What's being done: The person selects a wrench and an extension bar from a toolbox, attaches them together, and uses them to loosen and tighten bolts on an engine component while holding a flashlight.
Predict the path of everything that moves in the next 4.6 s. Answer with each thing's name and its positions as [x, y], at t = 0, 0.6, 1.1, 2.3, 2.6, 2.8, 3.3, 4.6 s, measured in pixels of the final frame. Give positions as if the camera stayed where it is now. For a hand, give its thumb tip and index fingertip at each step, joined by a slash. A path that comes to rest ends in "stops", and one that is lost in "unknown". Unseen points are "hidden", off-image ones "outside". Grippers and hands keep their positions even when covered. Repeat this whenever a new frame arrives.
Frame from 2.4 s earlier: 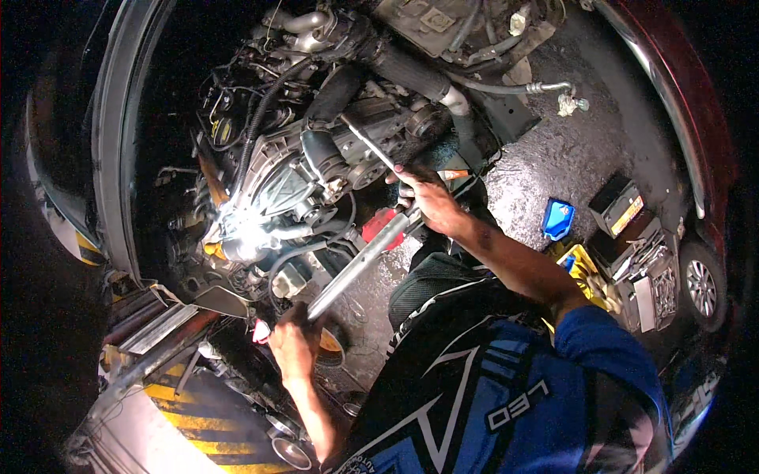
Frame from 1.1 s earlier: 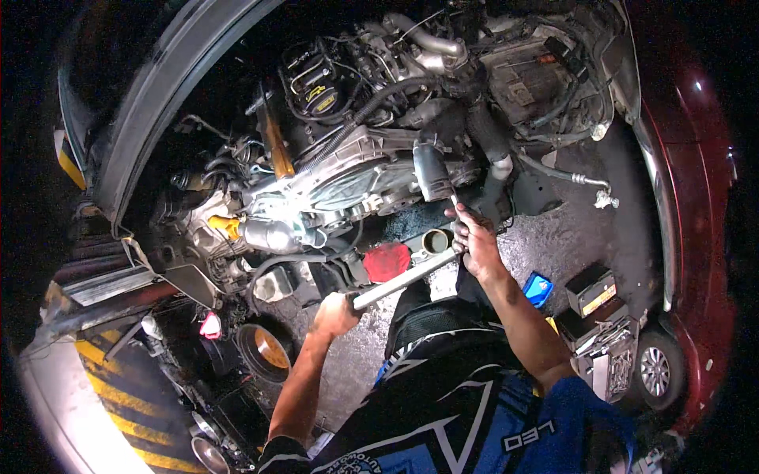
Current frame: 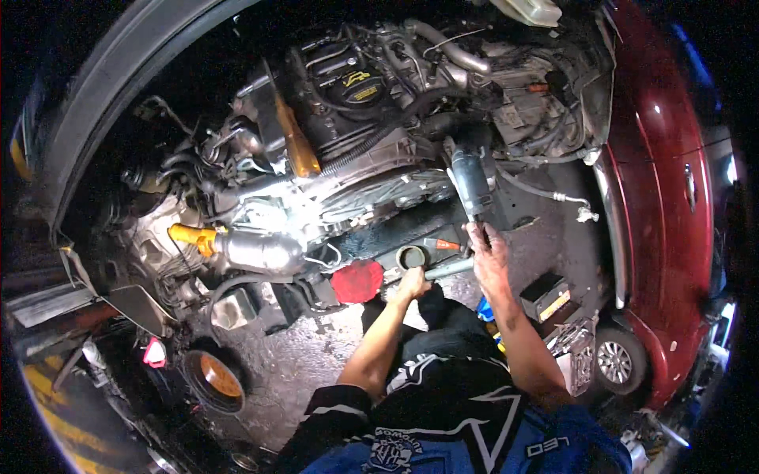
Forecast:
socket wrench with extension bar and long pipe handle: [455, 267] [398, 328] [419, 353] [391, 313] [413, 296] [436, 279] [327, 353] [305, 348]
left hand: [427, 283]/[420, 278] [315, 375]/[302, 367] [334, 460]/[326, 447] [327, 345]/[320, 336] [379, 310]/[381, 292] [418, 283]/[416, 272] [269, 387]/[258, 379] [255, 386]/[241, 374]
right hand: [475, 223]/[468, 229] [456, 252]/[438, 256] [453, 234]/[437, 241] [452, 240]/[437, 237] [448, 245]/[437, 240] [453, 245]/[448, 247] [379, 276]/[364, 269] [358, 281]/[339, 261]

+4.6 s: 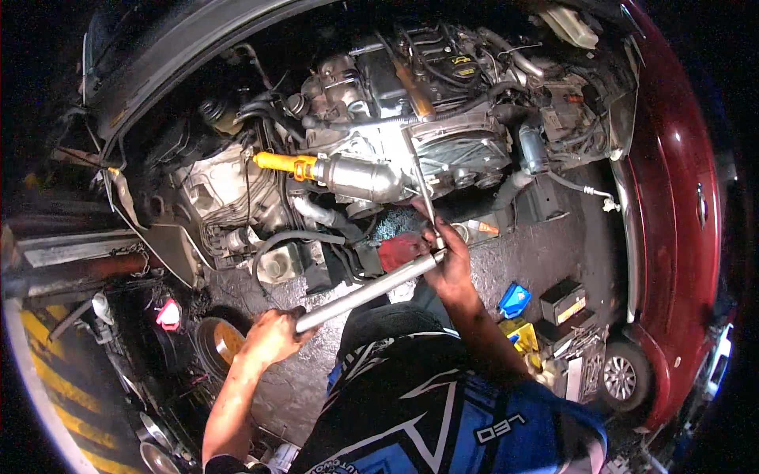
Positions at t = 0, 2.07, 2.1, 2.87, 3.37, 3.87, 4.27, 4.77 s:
socket wrench with extension bar and long pipe handle: [379, 286] [371, 273] [368, 272] [375, 257] [405, 291] [396, 267] [386, 260] [381, 281]
left hand: [314, 332]/[298, 322] [307, 318]/[296, 297] [306, 317]/[293, 297] [333, 280]/[318, 270] [395, 294]/[390, 285] [346, 301]/[325, 288] [339, 302]/[324, 287] [328, 315]/[305, 305]
right hand: [439, 218]/[419, 205] [415, 217]/[411, 217] [411, 218]/[406, 218] [412, 223]/[406, 222] [420, 247]/[423, 244] [460, 219]/[452, 214] [446, 203]/[440, 198] [435, 232]/[428, 227]

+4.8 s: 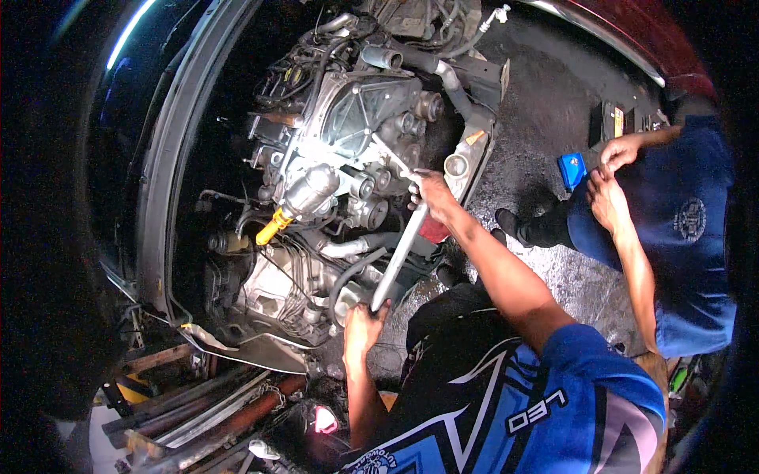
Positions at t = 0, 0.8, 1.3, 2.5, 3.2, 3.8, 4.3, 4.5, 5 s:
socket wrench with extension bar and long pipe handle: [404, 243] [388, 233] [398, 238] [402, 244] [390, 232] [412, 243] [410, 257] [392, 260] [381, 246]
left hand: [387, 302]/[369, 310] [378, 297]/[363, 288] [380, 302]/[365, 291] [386, 314]/[374, 295] [384, 303]/[365, 286] [393, 311]/[380, 290] [393, 322]/[381, 302] [380, 326]/[368, 307] [347, 325]/[336, 312]
right hand: [407, 174]/[400, 176] [384, 153]/[378, 153] [402, 158]/[397, 157] [397, 165]/[392, 160] [374, 150]/[369, 144] [413, 164]/[408, 162] [408, 192]/[400, 190] [386, 190]/[379, 188] [383, 187]/[377, 191]

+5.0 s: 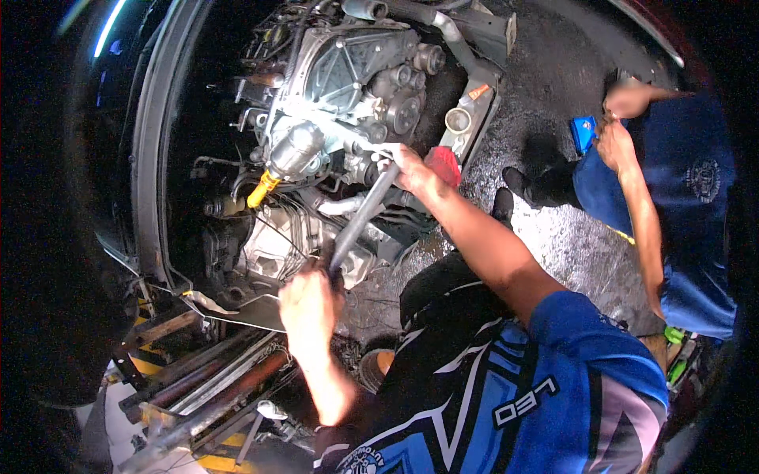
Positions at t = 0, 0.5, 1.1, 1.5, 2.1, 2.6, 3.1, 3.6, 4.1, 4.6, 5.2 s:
socket wrench with extension bar and long pipe handle: [370, 205] [368, 202] [407, 212] [398, 193] [403, 161] [400, 170] [398, 157] [392, 173] [394, 179] [373, 118] [423, 181]
left hand: [334, 288]/[321, 274] [352, 271]/[342, 262] [395, 262]/[382, 259] [393, 254]/[383, 258] [387, 246]/[361, 227] [397, 245]/[387, 239] [367, 236]/[338, 234] [369, 238]/[356, 252] [372, 243]/[366, 248] [459, 199]/[457, 187] [420, 222]/[402, 227]
right hand: [374, 144]/[368, 148] [374, 131]/[370, 137] [413, 149]/[407, 140] [401, 133]/[396, 124] [403, 107]/[399, 108] [392, 113]/[389, 111] [401, 109]/[396, 111] [397, 111]/[394, 112] [395, 115]/[388, 114] [400, 116]/[395, 107] [420, 118]/[418, 113]

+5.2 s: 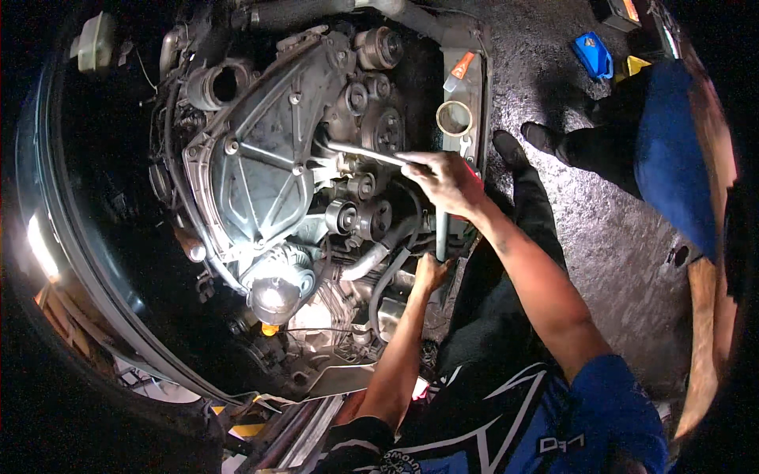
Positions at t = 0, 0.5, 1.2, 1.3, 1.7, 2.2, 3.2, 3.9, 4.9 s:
socket wrench with extension bar and long pipe handle: [441, 225] [423, 211] [424, 202] [426, 200] [435, 194] [492, 141] [446, 177] [434, 160] [481, 121]
left hand: [454, 256]/[436, 264] [434, 290]/[419, 295] [434, 265]/[412, 266] [435, 265]/[415, 268] [446, 240]/[432, 250] [538, 159]/[529, 169] [452, 263]/[436, 261] [444, 248]/[408, 247] [500, 169]/[496, 176]
right hand: [405, 167]/[401, 156] [392, 125]/[384, 128] [381, 119]/[381, 122] [384, 120]/[385, 123] [391, 116]/[394, 119] [403, 108]/[397, 95] [424, 89]/[426, 98] [410, 84]/[402, 93] [419, 73]/[426, 73]

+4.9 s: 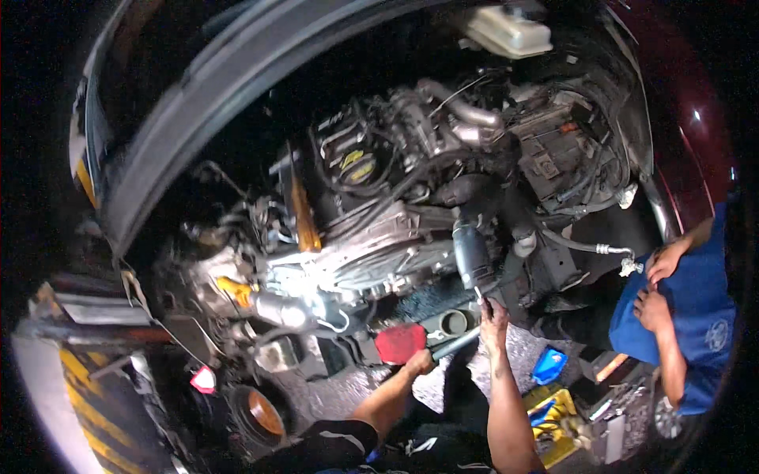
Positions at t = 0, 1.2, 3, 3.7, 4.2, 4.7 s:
socket wrench with extension bar and long pipe handle: [459, 341] [468, 379] [480, 390] [472, 391] [476, 389] [479, 388]
work light with yellow handle: [268, 303] [280, 286] [240, 168] [240, 167] [239, 167] [232, 174]
left hand: [430, 362]/[423, 362] [230, 292]/[232, 267] [247, 216]/[239, 210] [245, 218]/[236, 216] [246, 219]/[237, 212] [240, 223]/[231, 218]
right hand: [478, 300]/[479, 300] [500, 408]/[498, 407] [499, 430]/[492, 430] [489, 430]/[487, 424] [497, 428]/[488, 429] [497, 426]/[491, 427]

